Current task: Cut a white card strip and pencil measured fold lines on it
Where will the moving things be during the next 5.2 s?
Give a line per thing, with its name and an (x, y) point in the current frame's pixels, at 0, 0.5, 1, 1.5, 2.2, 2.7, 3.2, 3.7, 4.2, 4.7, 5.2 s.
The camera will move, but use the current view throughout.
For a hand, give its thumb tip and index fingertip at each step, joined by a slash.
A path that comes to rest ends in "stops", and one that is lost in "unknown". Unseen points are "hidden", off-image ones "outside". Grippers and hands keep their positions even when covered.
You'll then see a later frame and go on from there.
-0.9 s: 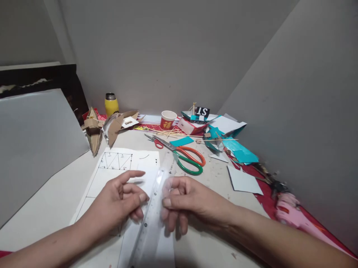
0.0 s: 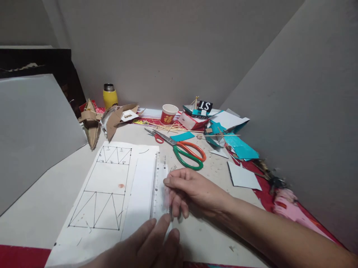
clear plastic ruler: (160, 205) (161, 197) (157, 214) (158, 212) (158, 216) (158, 217) (165, 204) (171, 190) (179, 196) (165, 207) (164, 202)
white card strip: (143, 201) (144, 188) (139, 219) (137, 220) (137, 220) (137, 220) (137, 220) (137, 220) (152, 213) (148, 224) (148, 224)
left hand: (171, 255)/(180, 249) (165, 245)/(172, 231) (139, 190)/(147, 177) (139, 190)/(147, 179) (138, 191)/(146, 179) (136, 190)/(141, 174) (134, 191)/(142, 176) (145, 208)/(148, 180) (144, 200)/(143, 185) (167, 216)/(158, 213) (162, 206)/(155, 199)
right hand: (158, 181)/(169, 194) (160, 173)/(168, 180) (159, 174)/(165, 174) (158, 176)/(159, 168) (160, 177)/(159, 160) (160, 177)/(159, 158) (166, 176)/(161, 155) (179, 152)/(182, 130) (181, 151)/(173, 135) (167, 172)/(160, 153) (163, 181)/(172, 184)

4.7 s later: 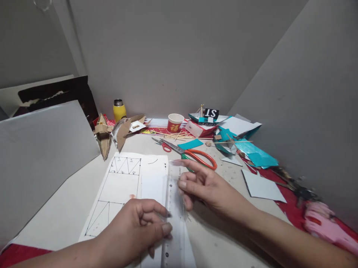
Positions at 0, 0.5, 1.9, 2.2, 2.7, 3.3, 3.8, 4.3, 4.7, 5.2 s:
clear plastic ruler: (175, 216) (174, 211) (152, 214) (138, 200) (146, 195) (114, 187) (106, 191) (92, 197) (109, 201) (107, 201)
red pencil: hidden hidden (212, 214) (200, 194) (175, 157) (157, 161) (154, 145) (144, 153) stops
paper sheet with drawn fold diagram: (119, 194) (119, 194) (119, 194) (119, 194) (119, 194) (114, 209) (112, 211) (114, 208) (118, 210) (118, 210)
left hand: (177, 225)/(169, 223) (172, 215)/(166, 209) (164, 230)/(147, 177) (151, 195)/(139, 166) (156, 201)/(155, 183) (132, 165)/(129, 161) (120, 164)/(122, 157) (112, 172)/(115, 151) (117, 174)/(119, 159) (124, 177)/(118, 169)
right hand: (175, 181)/(169, 162) (171, 189)/(182, 193) (186, 195)/(187, 192) (204, 198)/(204, 201) (171, 160)/(170, 161) (153, 170)/(152, 164) (152, 150)/(150, 151) (141, 158)/(141, 162) (142, 158)/(142, 162) (142, 158)/(143, 162)

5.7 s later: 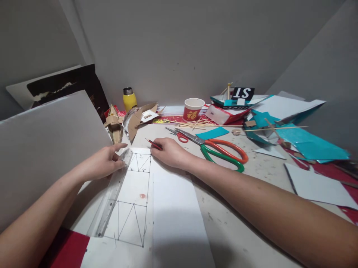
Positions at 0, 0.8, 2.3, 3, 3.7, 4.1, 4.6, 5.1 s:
clear plastic ruler: (112, 192) (113, 192) (115, 193) (115, 194) (115, 193) (116, 193) (116, 192) (135, 183)
red pencil: (157, 146) (157, 146) (157, 146) (157, 146) (156, 146) (156, 146) (156, 147) (168, 141)
left hand: (126, 165)/(127, 146) (128, 165)/(130, 150) (130, 166)/(131, 152) (130, 167)/(132, 153) (130, 166)/(132, 153) (128, 165)/(131, 152) (129, 163)/(131, 151) (121, 138)/(114, 115)
right hand: (154, 150)/(156, 154) (153, 151)/(155, 154) (153, 150)/(154, 154) (154, 151)/(154, 154) (154, 151)/(153, 154) (153, 152)/(153, 153) (154, 152)/(154, 154) (145, 136)/(147, 144)

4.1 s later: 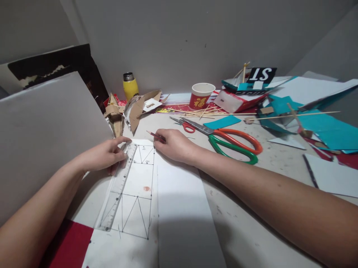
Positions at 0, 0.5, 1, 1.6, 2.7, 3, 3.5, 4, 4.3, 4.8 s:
clear plastic ruler: (118, 186) (118, 185) (138, 178) (143, 188) (185, 190) (182, 191) (183, 190) (194, 205) (191, 198) (178, 176)
red pencil: (159, 137) (160, 138) (176, 129) (177, 150) (174, 137) (172, 137) (167, 135) (168, 130) stops
left hand: (130, 157)/(133, 144) (131, 155)/(133, 143) (120, 126)/(111, 101) (108, 136)/(87, 106) (136, 160)/(134, 147) (142, 162)/(135, 159) (145, 165)/(142, 174) (155, 173)/(148, 180) (155, 172)/(148, 178) (146, 163)/(141, 167)
right hand: (157, 143)/(157, 144) (157, 143)/(157, 145) (148, 123)/(150, 133) (131, 164)/(148, 163) (144, 160)/(157, 167) (146, 161)/(160, 166) (144, 159)/(162, 169) (146, 141)/(157, 156) (148, 140)/(157, 156) (145, 144)/(161, 157)

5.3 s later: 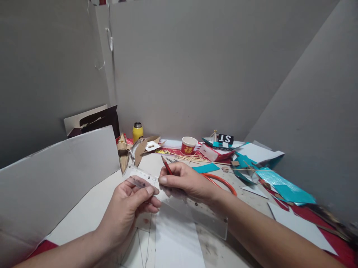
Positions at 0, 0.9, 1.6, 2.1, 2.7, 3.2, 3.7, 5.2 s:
clear plastic ruler: (175, 200) (146, 216) (137, 217) (124, 221) (124, 215) stops
red pencil: (169, 170) (176, 175) (175, 177) (173, 181) stops
left hand: (157, 186)/(153, 188) (157, 180)/(154, 191) (148, 179)/(145, 187) (139, 186)/(140, 175) (140, 182)/(139, 172) (140, 182)/(140, 173) stops
right hand: (156, 184)/(164, 187) (157, 168)/(162, 173) (159, 162)/(155, 166) (160, 166)/(158, 172) (159, 168)/(157, 173) stops

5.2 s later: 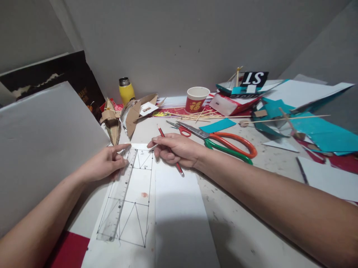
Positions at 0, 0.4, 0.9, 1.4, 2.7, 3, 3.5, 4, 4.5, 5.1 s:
clear plastic ruler: (117, 194) (117, 194) (117, 194) (117, 193) (137, 186) (140, 184) (142, 180) (143, 172) (146, 140) (139, 123)
red pencil: (171, 151) (171, 151) (171, 152) (171, 152) (166, 163) (167, 160) (169, 156) (172, 151) (183, 134) (262, 84)
left hand: (131, 161)/(131, 146) (132, 161)/(131, 146) (131, 161)/(131, 147) (131, 161)/(132, 146) (120, 145)/(110, 119) (126, 147)/(115, 121) (133, 152)/(125, 129) (137, 159)/(130, 133) (141, 162)/(140, 171) (94, 129)/(94, 125)
right hand: (152, 140)/(150, 146) (152, 140)/(150, 147) (152, 142)/(150, 148) (152, 142)/(150, 148) (137, 170)/(142, 175) (139, 166)/(144, 171) (140, 162)/(145, 166) (142, 151)/(149, 155) (154, 120)/(158, 128) (187, 89)/(177, 88)

